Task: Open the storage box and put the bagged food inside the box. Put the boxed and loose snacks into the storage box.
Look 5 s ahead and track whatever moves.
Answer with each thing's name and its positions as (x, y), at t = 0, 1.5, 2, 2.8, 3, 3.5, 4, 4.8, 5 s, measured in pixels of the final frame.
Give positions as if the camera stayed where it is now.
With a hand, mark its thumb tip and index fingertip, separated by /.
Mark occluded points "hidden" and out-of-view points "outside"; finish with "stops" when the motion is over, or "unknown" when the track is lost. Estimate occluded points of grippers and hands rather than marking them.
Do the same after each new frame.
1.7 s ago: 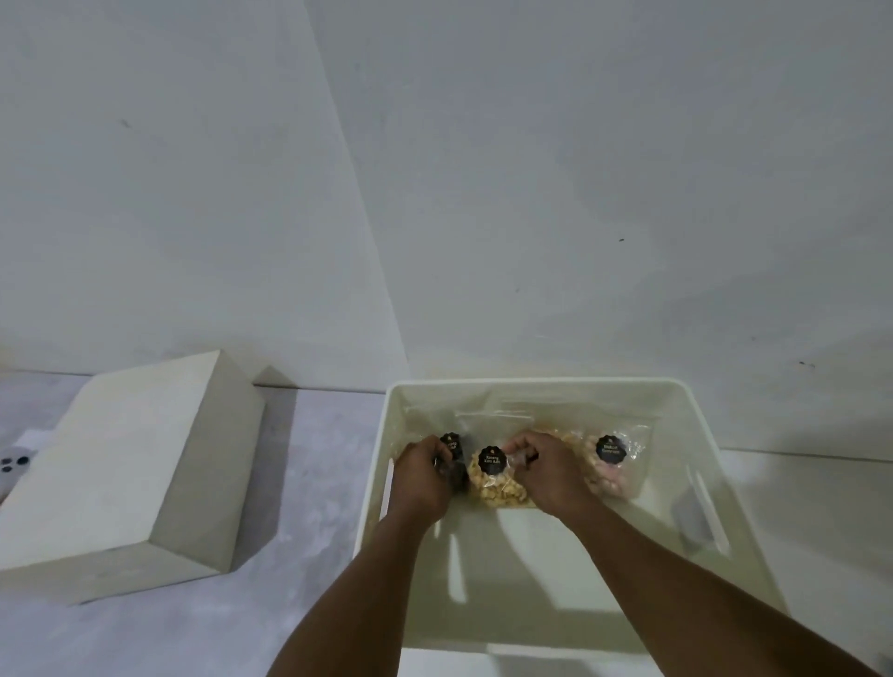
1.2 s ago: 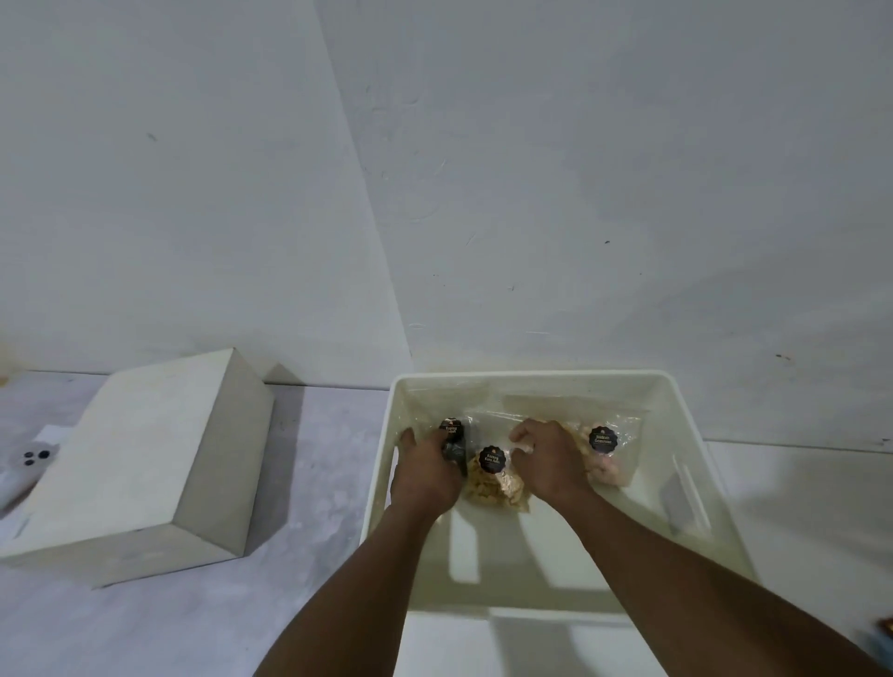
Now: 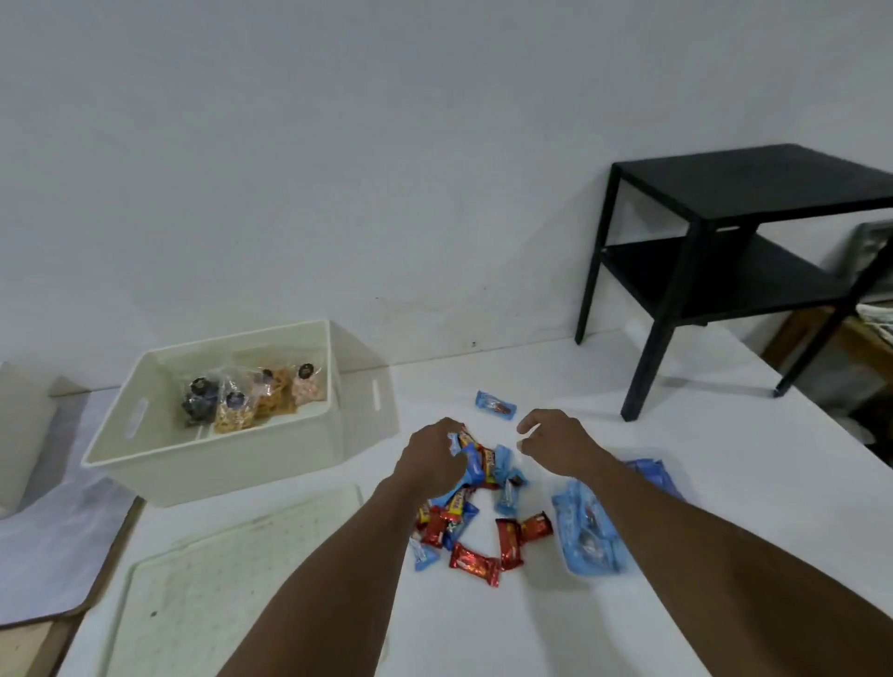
clear tub of blue snack packets: (589, 529) (611, 486) (662, 489) (608, 461) (525, 436) (230, 383) (233, 367) (209, 421) (206, 425)
left hand: (461, 455)/(460, 434) (557, 475)/(564, 449) (655, 497)/(620, 457) (626, 479)/(586, 434) (547, 448)/(506, 407) (233, 399)/(195, 363) (222, 375)/(201, 343) (188, 433)/(189, 409) (183, 426)/(188, 407)
right hand: (520, 447)/(521, 438) (642, 471)/(621, 456) (685, 492)/(676, 461) (618, 482)/(610, 436) (532, 453)/(526, 402) (235, 397)/(242, 353) (234, 381)/(245, 348) (201, 428)/(218, 400) (197, 426)/(216, 401)

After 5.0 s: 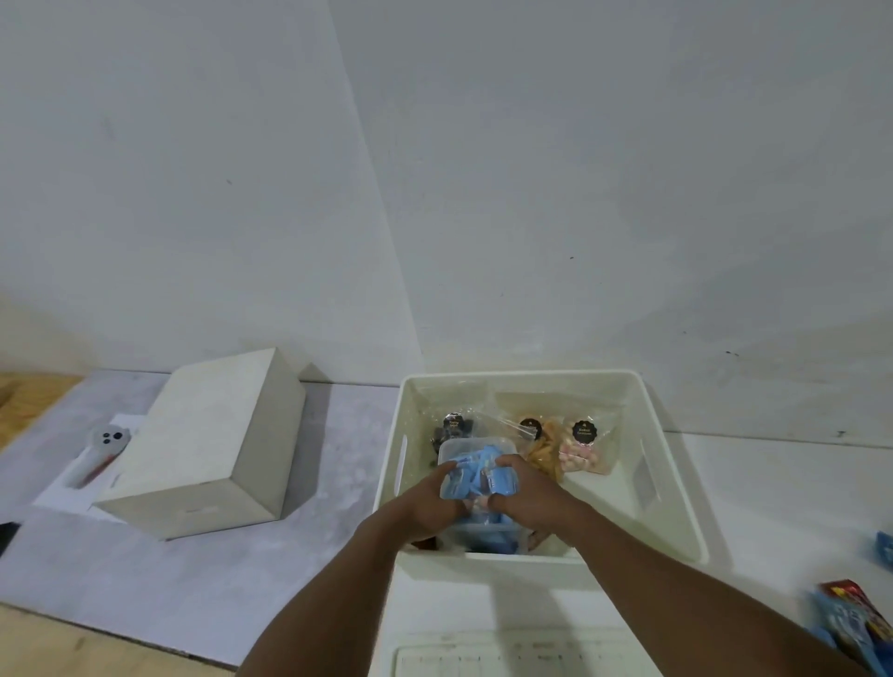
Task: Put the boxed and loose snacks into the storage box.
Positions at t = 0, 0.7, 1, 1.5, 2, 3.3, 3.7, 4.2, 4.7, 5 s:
clear tub of blue snack packets: (479, 487) (467, 494) (454, 493) (456, 479) (448, 487) stops
handful of red, yellow and blue snack bars: outside outside outside outside outside outside outside outside outside (643, 536)
handful of mostly blue snack bars: hidden hidden hidden hidden hidden outside outside outside outside (735, 507)
left hand: (477, 505)/(483, 480) (473, 525)/(455, 474) (459, 515)/(441, 468) (480, 504)/(471, 447) (783, 618)/(760, 545) outside outside outside outside (689, 556)/(686, 519)
right hand: (484, 501)/(494, 460) (467, 534)/(480, 474) (467, 532)/(464, 474) (536, 500)/(523, 465) (878, 606)/(861, 573) outside outside outside outside (737, 522)/(713, 490)

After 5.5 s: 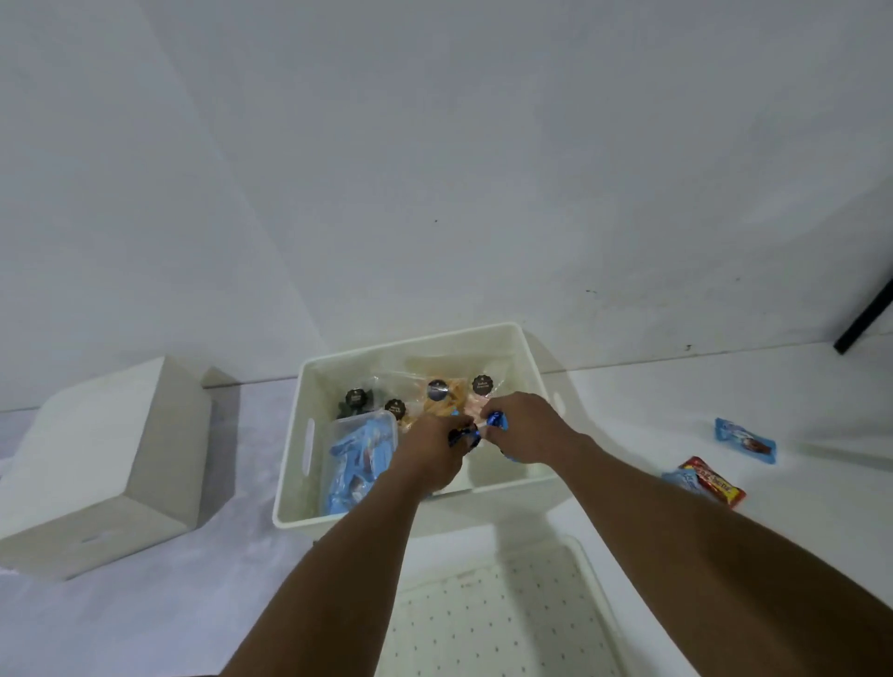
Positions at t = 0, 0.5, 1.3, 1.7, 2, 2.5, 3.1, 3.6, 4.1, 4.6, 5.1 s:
handful of red, yellow and blue snack bars: (459, 437) (463, 459) (463, 459) (463, 459) (463, 459) (463, 459) (463, 459) (463, 459) (463, 459) hidden hidden
handful of mostly blue snack bars: (497, 420) (506, 449) (506, 449) (506, 449) (506, 449) (506, 449) (506, 449) (506, 449) (506, 449) hidden hidden
bunch of light blue snack bars: (698, 523) (698, 523) (698, 523) (698, 523) (695, 499) (666, 468) (667, 507) (675, 547) (658, 535) (435, 458) (432, 448)
bunch of mostly red snack bars: (797, 671) (797, 671) (797, 671) (772, 662) (739, 525) (707, 476) (704, 488) (710, 514) (693, 481) (496, 443) (477, 451)
left hand: (472, 436)/(476, 434) (460, 435)/(472, 406) (771, 664)/(710, 582) (748, 626)/(694, 560) (727, 530)/(679, 477) (707, 500)/(677, 458) (685, 524)/(664, 506) (687, 564)/(667, 545) (686, 549)/(644, 524) (453, 461)/(434, 452) (445, 445)/(439, 423)
right hand: (481, 430)/(482, 422) (495, 405)/(491, 400) outside/(840, 588) (769, 675)/(780, 580) (728, 533)/(753, 465) (711, 494)/(697, 435) (710, 512)/(710, 482) (734, 536)/(730, 523) (713, 503)/(694, 478) (500, 446)/(477, 430) (473, 428)/(461, 402)

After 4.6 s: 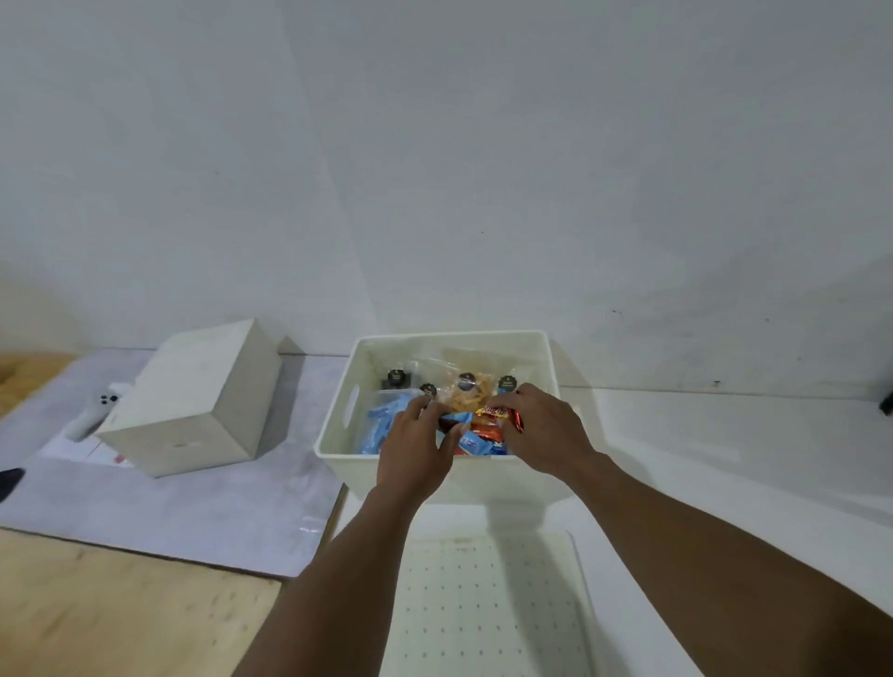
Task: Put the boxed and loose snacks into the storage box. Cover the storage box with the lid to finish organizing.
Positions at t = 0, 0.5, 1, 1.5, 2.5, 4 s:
bunch of mostly red snack bars: (502, 417) (487, 429) (477, 439) hidden hidden hidden
perforated cream box lid: (481, 609) (481, 609) (481, 609) (481, 609) (474, 617) (460, 372)
left hand: (463, 425)/(450, 417) (462, 421)/(461, 403) (449, 430)/(445, 405) (453, 667)/(440, 609) outside (363, 411)/(335, 392)
right hand: (504, 418)/(488, 403) (488, 408)/(482, 387) (510, 418)/(499, 409) (569, 630)/(556, 610) outside/(594, 651) (534, 391)/(554, 373)

